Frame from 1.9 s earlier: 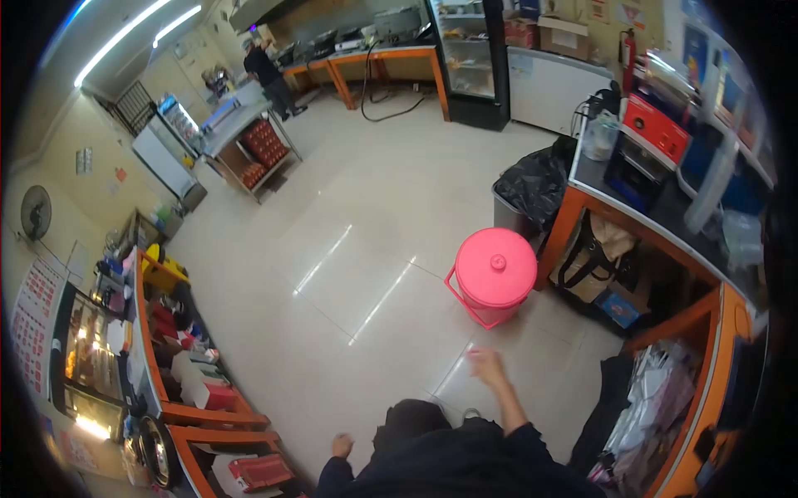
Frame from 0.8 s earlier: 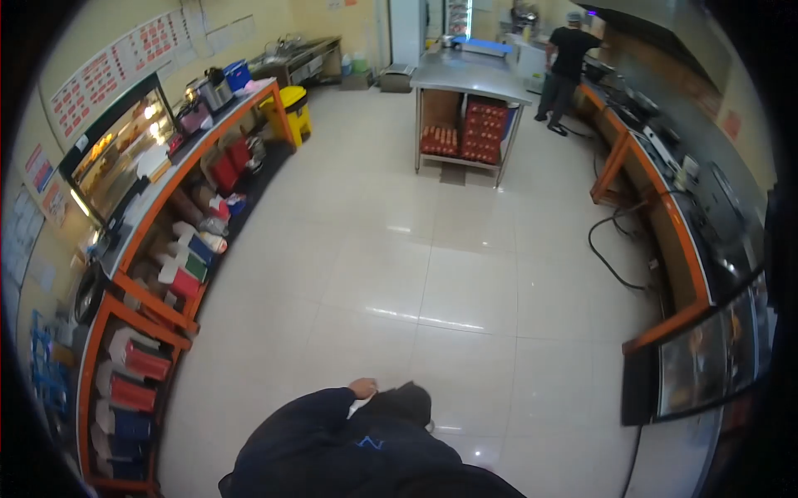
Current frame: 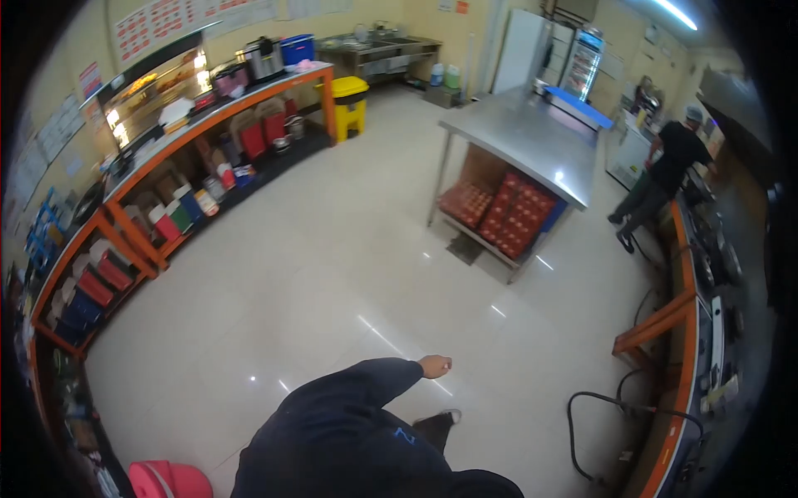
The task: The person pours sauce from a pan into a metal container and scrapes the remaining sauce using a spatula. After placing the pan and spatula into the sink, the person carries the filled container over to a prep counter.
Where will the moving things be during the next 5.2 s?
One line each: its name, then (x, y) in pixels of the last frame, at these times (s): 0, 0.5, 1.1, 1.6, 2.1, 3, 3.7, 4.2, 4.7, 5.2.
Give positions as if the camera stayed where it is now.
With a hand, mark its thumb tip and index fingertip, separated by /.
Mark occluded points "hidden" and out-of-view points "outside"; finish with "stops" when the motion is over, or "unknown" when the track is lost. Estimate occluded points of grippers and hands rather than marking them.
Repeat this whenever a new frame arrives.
left hand: (447, 369)/(447, 367) (460, 347)/(454, 346) (667, 278)/(666, 280) (737, 283)/(732, 286) (737, 296)/(732, 294) (740, 306)/(739, 311) (683, 342)/(676, 350) (681, 402)/(671, 418) (445, 256)/(439, 260) (397, 365)/(404, 372)
right hand: (442, 479)/(441, 477) (609, 373)/(606, 373) (640, 377)/(636, 378) (698, 329)/(697, 329) (708, 326)/(706, 328) (713, 332)/(710, 335) (658, 309)/(653, 313) (577, 265)/(573, 269) (532, 255)/(533, 257) (306, 194)/(306, 195)

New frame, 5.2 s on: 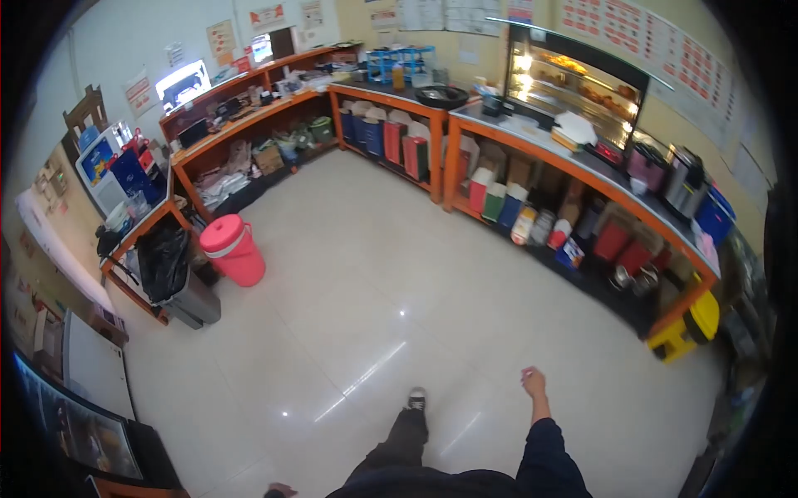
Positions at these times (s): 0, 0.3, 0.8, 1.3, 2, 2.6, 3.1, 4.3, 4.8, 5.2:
pink cloth: hidden hidden hidden (436, 61) (457, 96) (382, 34) (347, 120) (81, 355) hidden hidden
left hand: (296, 481)/(291, 484) (395, 332)/(385, 334) (383, 246)/(376, 256) (366, 197)/(363, 201) (411, 181)/(412, 185) (378, 134)/(371, 136) (347, 148)/(343, 152) (133, 450)/(140, 457) unknown
right hand: (524, 374)/(523, 373) (485, 361)/(485, 368) (492, 270)/(495, 274) (417, 91)/(417, 93) (462, 85)/(465, 88) (389, 35)/(388, 36) (340, 143)/(340, 148) (106, 361)/(99, 362) unknown

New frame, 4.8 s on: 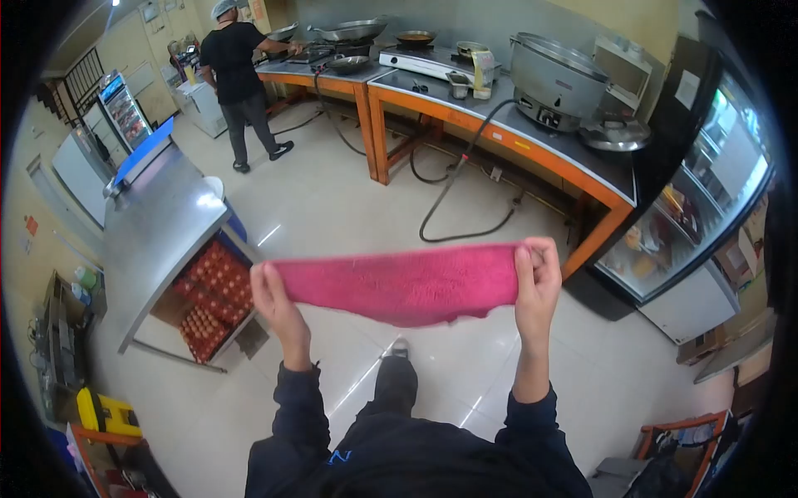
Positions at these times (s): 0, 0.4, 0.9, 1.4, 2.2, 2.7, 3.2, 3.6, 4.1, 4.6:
pink cloth: (399, 285) (346, 77) (373, 69) (364, 39) (390, 54) (388, 51) (380, 28) (391, 26) (392, 32) (393, 37)
left hand: (271, 272)/(284, 271) (329, 103)/(335, 103) (381, 97)/(384, 102) (363, 54)/(366, 54) (385, 70)/(383, 71) (389, 65)/(392, 69) (379, 33)/(381, 33) (388, 23)/(392, 25) (407, 27)/(408, 29) (391, 38)/(393, 39)
right hand: (515, 255)/(514, 251) (389, 98)/(395, 87) (388, 82)/(390, 85) (389, 53)/(389, 56) (404, 68)/(406, 70) (415, 61)/(420, 61) (397, 58)/(402, 61) (412, 63)/(416, 69) (420, 68)/(425, 73) (419, 69)/(424, 72)

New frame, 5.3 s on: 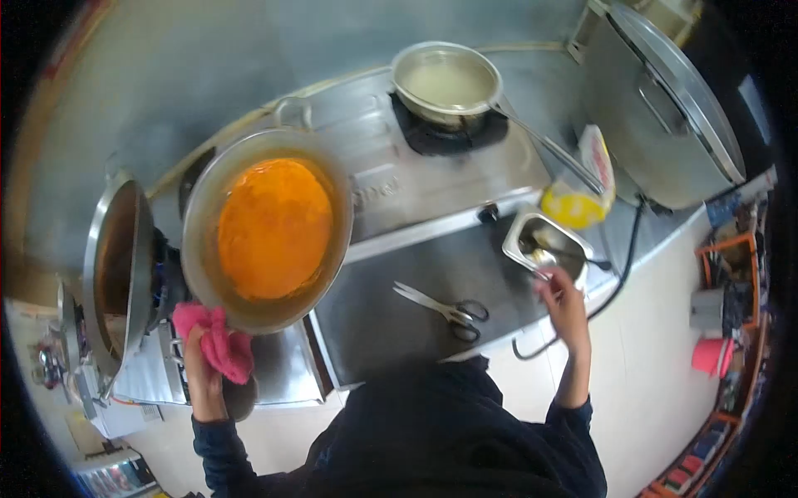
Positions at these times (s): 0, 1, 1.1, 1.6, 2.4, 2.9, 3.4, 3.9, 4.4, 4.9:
pink cloth: (216, 340) (347, 415) stops
two-handled metal sauce pan: (268, 229) (381, 334) stops
black long-handled spoon: (565, 254) (477, 311) (433, 335) (419, 352) (420, 344) (404, 335) (417, 352) (400, 325) (404, 345) (397, 331)
left hand: (205, 330)/(212, 317) (342, 411)/(345, 401) (343, 411)/(345, 401) (341, 409)/(341, 398) (340, 407)/(341, 396) (342, 407)/(341, 395) stops
right hand: (539, 287)/(541, 275) (526, 340)/(516, 333) (481, 354)/(465, 346) (458, 371)/(437, 358) (449, 361)/(431, 350) (440, 357)/(421, 346) (450, 364)/(431, 355) (439, 347)/(418, 336) (440, 357)/(421, 347) (434, 352)/(418, 343)

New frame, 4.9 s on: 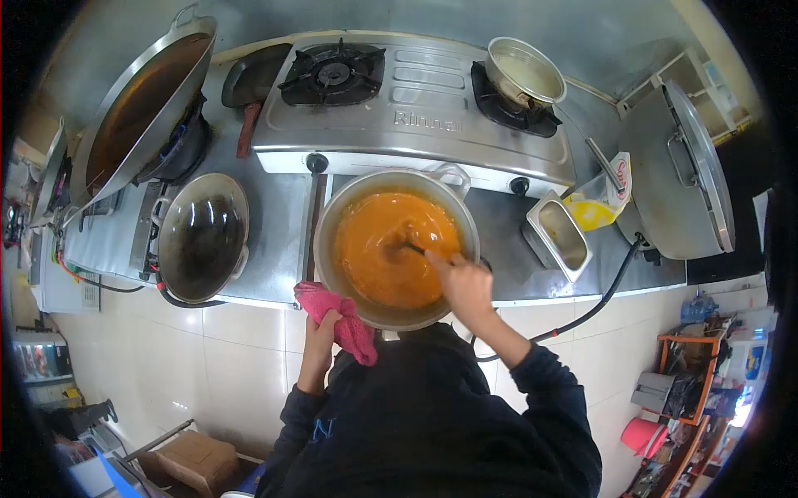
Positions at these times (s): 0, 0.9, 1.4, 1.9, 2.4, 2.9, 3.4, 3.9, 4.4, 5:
pink cloth: (337, 320) (341, 325) (348, 329) (349, 326) (350, 327) (315, 353) (272, 358) (274, 348) (275, 339) (276, 339)
two-handled metal sauce pan: (397, 248) (395, 250) (398, 249) (400, 246) (399, 247) (350, 251) (289, 240) (287, 235) (291, 225) (293, 222)
black long-handled spoon: (415, 249) (439, 269) (457, 263) (549, 242) (581, 266) (554, 263) (400, 278) (379, 286) (385, 290) (385, 290)
rectangular metal container: (557, 237) (557, 237) (557, 237) (557, 237) (557, 237) (539, 247) (409, 252) (394, 250) (398, 249) (400, 250)
left hand: (337, 312)/(338, 299) (341, 318)/(340, 303) (349, 320)/(349, 305) (347, 318)/(346, 301) (346, 321)/(344, 305) (309, 349)/(299, 327) (264, 355)/(248, 333) (267, 343)/(255, 324) (271, 335)/(256, 318) (272, 335)/(258, 319)
right hand: (449, 276)/(438, 262) (481, 285)/(471, 273) (486, 284)/(487, 276) (566, 275)/(565, 266) (609, 255)/(606, 260) (577, 266)/(572, 255) (437, 287)/(441, 267) (411, 295)/(419, 273) (407, 299)/(415, 280) (409, 299)/(416, 280)

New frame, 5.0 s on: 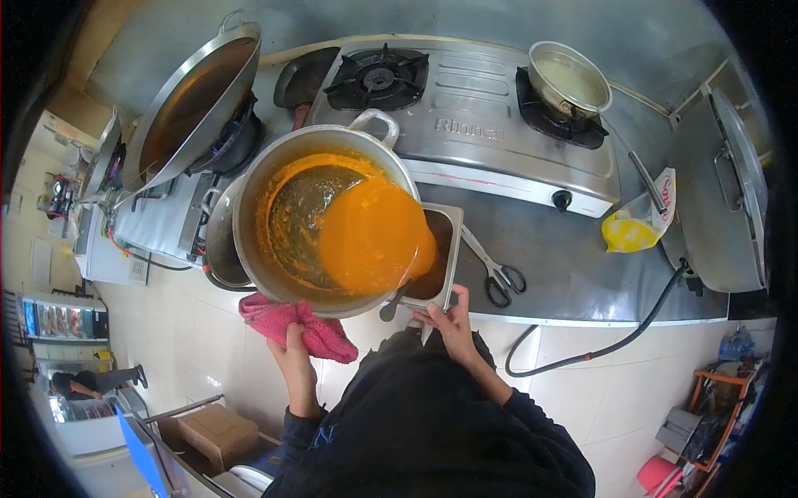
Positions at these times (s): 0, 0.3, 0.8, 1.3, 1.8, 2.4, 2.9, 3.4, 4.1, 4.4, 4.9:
pink cloth: (299, 327) (302, 325) (304, 324) (309, 324) (318, 327) (318, 331) (320, 328) (315, 319) (301, 383) (348, 469) outside
two-handled metal sauce pan: (327, 222) (330, 218) (331, 214) (331, 212) (337, 210) (351, 210) (377, 211) (331, 202) (281, 267) (268, 402) outside
left hand: (295, 323)/(285, 308) (298, 322)/(289, 308) (302, 321)/(293, 308) (312, 324)/(298, 313) (325, 329)/(319, 317) (333, 330)/(325, 318) (340, 324)/(329, 315) (319, 320)/(313, 316) (294, 383)/(285, 369) (340, 476)/(325, 466) outside
right hand: (433, 306)/(443, 288) (435, 306)/(444, 288) (437, 305)/(446, 287) (438, 306)/(447, 288) (439, 306)/(447, 287) (440, 306)/(448, 287) (439, 306)/(447, 286) (439, 307)/(448, 288) (477, 320)/(471, 311) (450, 407)/(446, 401) outside

